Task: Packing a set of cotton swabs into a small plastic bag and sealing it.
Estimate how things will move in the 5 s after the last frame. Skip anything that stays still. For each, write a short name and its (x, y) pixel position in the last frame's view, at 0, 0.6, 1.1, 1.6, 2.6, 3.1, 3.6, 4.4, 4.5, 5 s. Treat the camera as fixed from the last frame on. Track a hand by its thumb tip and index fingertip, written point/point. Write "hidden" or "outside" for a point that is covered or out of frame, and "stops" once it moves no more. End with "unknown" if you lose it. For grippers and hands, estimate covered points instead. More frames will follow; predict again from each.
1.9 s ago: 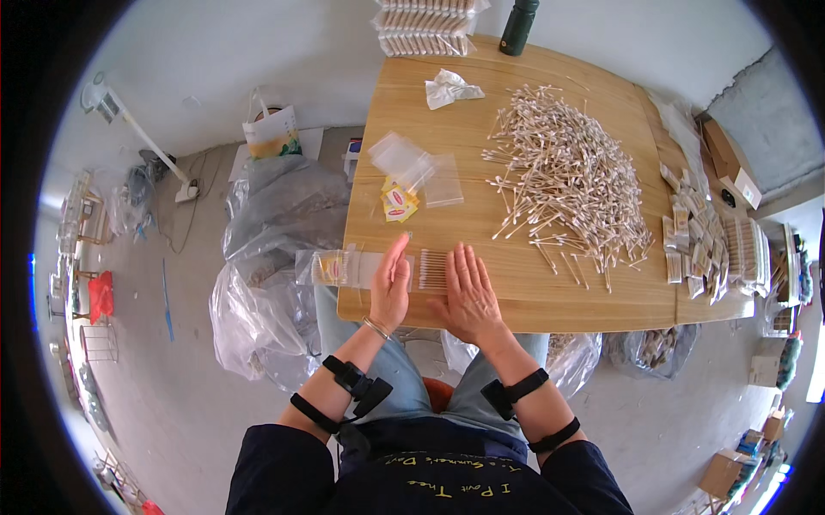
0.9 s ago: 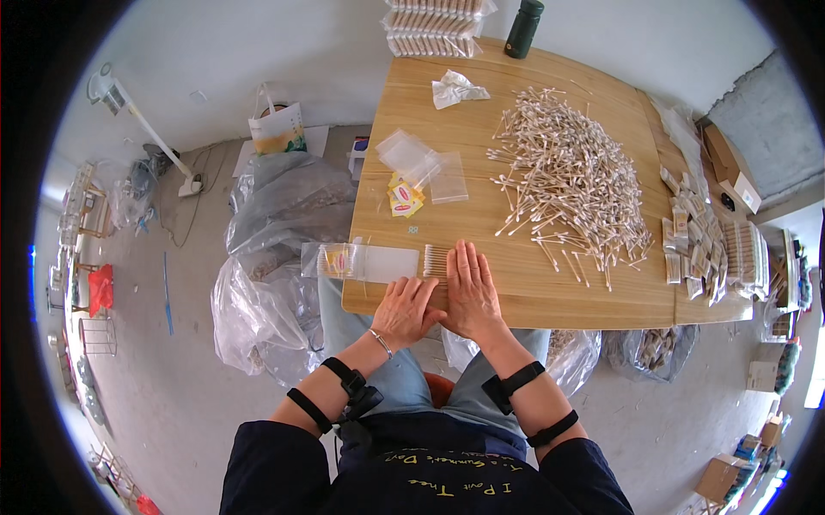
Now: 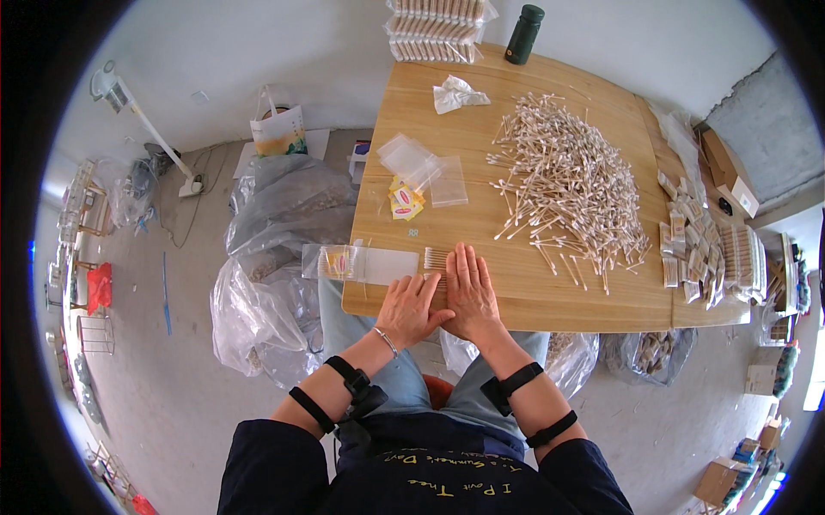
left hand: (456, 315)/(436, 269) (457, 306)/(433, 266) (459, 297)/(435, 258) (457, 290)/(436, 255) (417, 247)/(417, 233) (412, 276)/(410, 249) (414, 269)/(413, 250) (422, 259)/(423, 255) (422, 262)/(424, 258) (434, 264)/(435, 259)
right hand: (430, 305)/(454, 253) (440, 300)/(454, 253) (438, 298)/(453, 254) (431, 302)/(453, 253) (422, 305)/(456, 254) (456, 280)/(458, 275) (457, 278)/(457, 272) (451, 271)/(447, 267) (451, 271)/(447, 268) (460, 269)/(456, 263)

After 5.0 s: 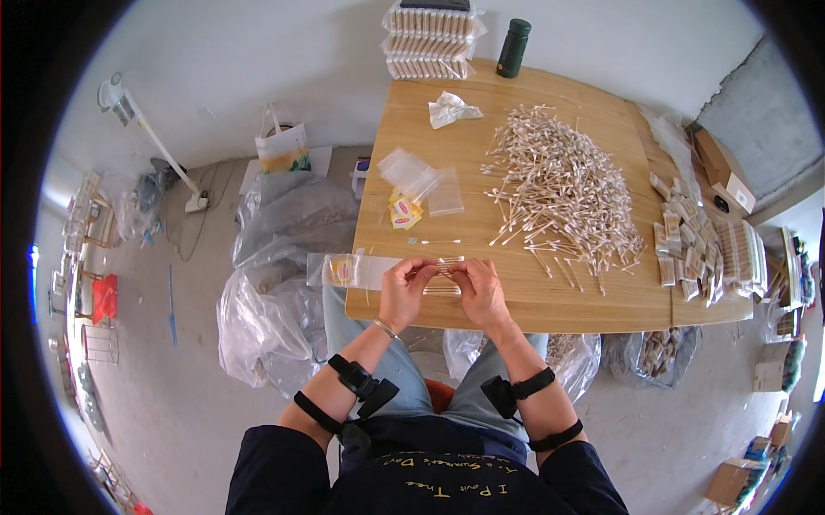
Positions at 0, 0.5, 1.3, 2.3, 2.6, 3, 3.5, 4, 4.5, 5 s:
single cotton swab: (440, 267) (466, 277) (470, 294) (460, 297) (455, 300) (455, 303) (457, 300) (443, 303) hidden hidden
left hand: (433, 270)/(434, 266) (440, 264)/(443, 262) (450, 278)/(462, 278) (456, 292)/(457, 288) (445, 292)/(448, 287) (447, 293)/(450, 293) (450, 295)/(453, 291) (434, 310)/(431, 306) (431, 303)/(413, 257) (439, 298)/(422, 249)
right hand: (457, 274)/(453, 269) (567, 343)/(568, 337) (479, 305)/(480, 301) (465, 302)/(460, 313) (459, 308)/(456, 317) (457, 309)/(453, 320) (461, 304)/(456, 318) (455, 307)/(457, 311) (455, 282)/(454, 271) (456, 277)/(449, 258)

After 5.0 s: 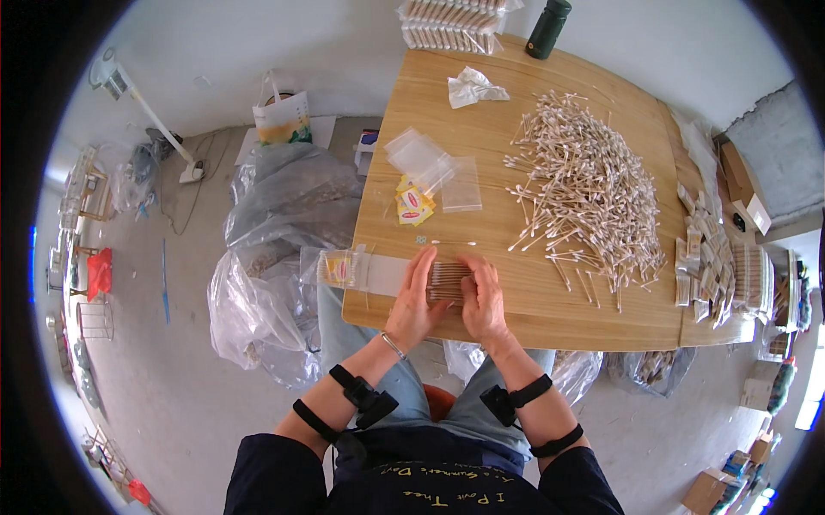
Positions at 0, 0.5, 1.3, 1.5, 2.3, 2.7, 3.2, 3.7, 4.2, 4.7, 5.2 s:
single cotton swab: (454, 243) (451, 242) (457, 314) (459, 323) hidden hidden hidden hidden hidden hidden hidden
single cotton swab: hidden hidden hidden hidden hidden (450, 281) (462, 323) (542, 374) hidden hidden hidden
left hand: (446, 301)/(431, 249) (438, 286)/(421, 244) (454, 309)/(455, 305) (439, 328)/(440, 325) (408, 265)/(412, 242) (413, 266)/(416, 243) (448, 307)/(449, 303) (460, 312)/(447, 285) (459, 306)/(449, 251) (417, 264)/(420, 238) (421, 270)/(430, 244)
right hand: (467, 281)/(461, 260) (473, 258)/(474, 235) (458, 324)/(458, 322) (475, 316)/(472, 319) (466, 292)/(464, 286) (467, 290)/(468, 284) (471, 331)/(475, 325) (543, 377)/(541, 375) (526, 300)/(525, 286) (456, 274)/(454, 255) (485, 269)/(475, 252)

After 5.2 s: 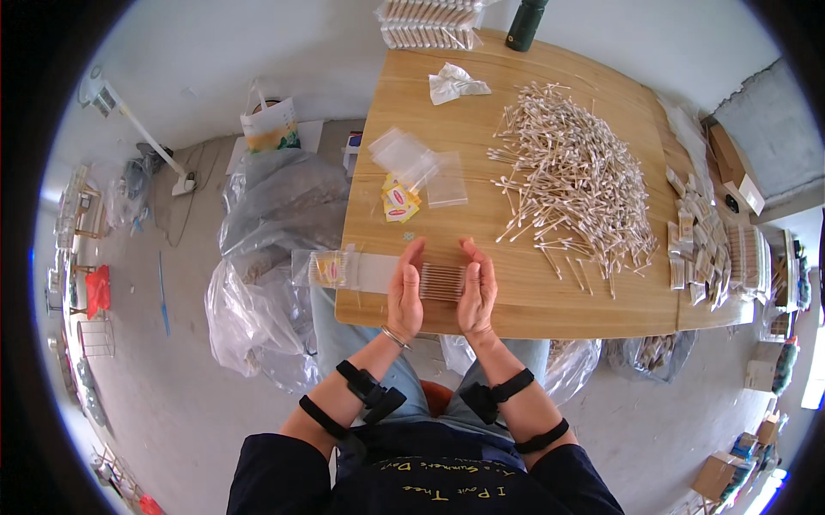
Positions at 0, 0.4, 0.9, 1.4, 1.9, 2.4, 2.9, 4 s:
left hand: (410, 266)/(419, 240) (408, 263)/(419, 239) (409, 261)/(420, 237) (440, 332)/(435, 293) (445, 333)/(434, 290) (454, 328)/(434, 284) (455, 319)/(434, 274) (449, 303)/(434, 265)
right hand: (474, 263)/(464, 246) (474, 267)/(470, 245) (421, 323)/(455, 266) (425, 328)/(455, 263) (430, 323)/(455, 265) (434, 319)/(454, 264) (434, 314)/(454, 264) (423, 323)/(453, 265)

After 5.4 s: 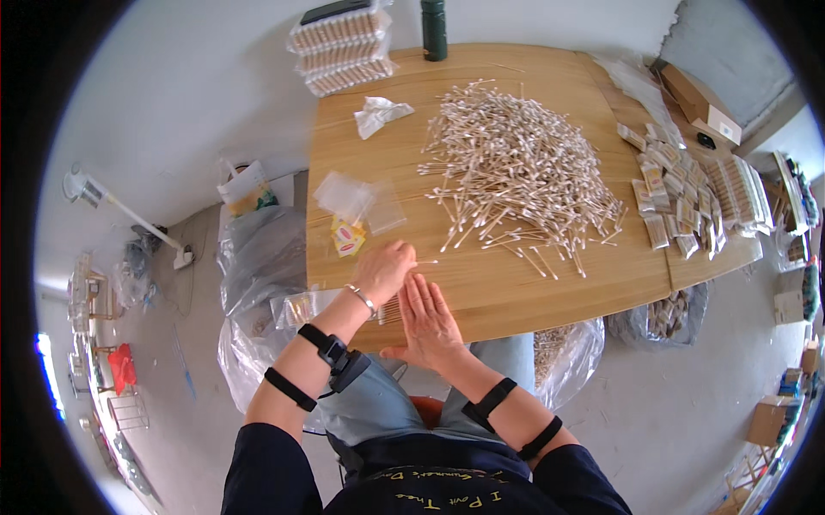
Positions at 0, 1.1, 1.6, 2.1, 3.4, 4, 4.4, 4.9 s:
row of cotton swabs: (397, 309) (394, 302) (395, 306) (376, 302) (344, 305) (325, 306) (316, 308) (324, 305)
left hand: (415, 267)/(407, 265) (365, 288)/(374, 264) unknown
right hand: (383, 351)/(404, 286) (384, 346)/(406, 284) (387, 349)/(404, 288) (374, 327)/(389, 287) (338, 338)/(349, 291) (324, 315)/(344, 272) (328, 304)/(334, 272) (338, 316)/(337, 314)

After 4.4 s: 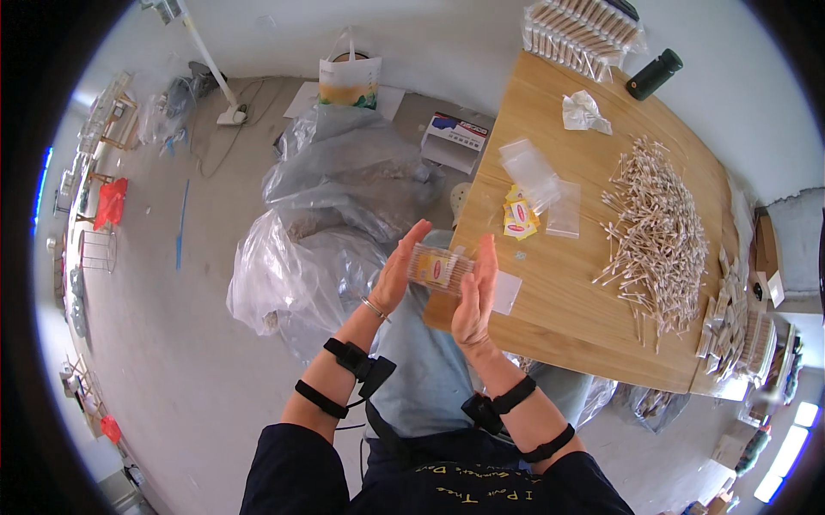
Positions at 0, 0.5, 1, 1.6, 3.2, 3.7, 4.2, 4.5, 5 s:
row of cotton swabs: (446, 272) (447, 269) (443, 271) (438, 270) (417, 262) stops
small bunch of cotton swabs: hidden hidden hidden hidden (616, 298) (567, 295) (561, 296) (554, 299) (554, 307)
left hand: (402, 239)/(423, 222) (413, 242)/(425, 222) (409, 243)/(424, 221) (392, 244)/(425, 221) (584, 290)/(601, 260) (583, 258)/(586, 252) (552, 297)/(561, 275) (539, 309)/(548, 276) (540, 309)/(545, 298)
right hand: (466, 276)/(484, 244) (457, 287)/(457, 285) (497, 377)/(495, 363) (471, 272)/(490, 232) (611, 311)/(623, 304) (552, 318)/(555, 303) (568, 318)/(570, 311) (583, 291)/(590, 284) (575, 300)/(573, 286)

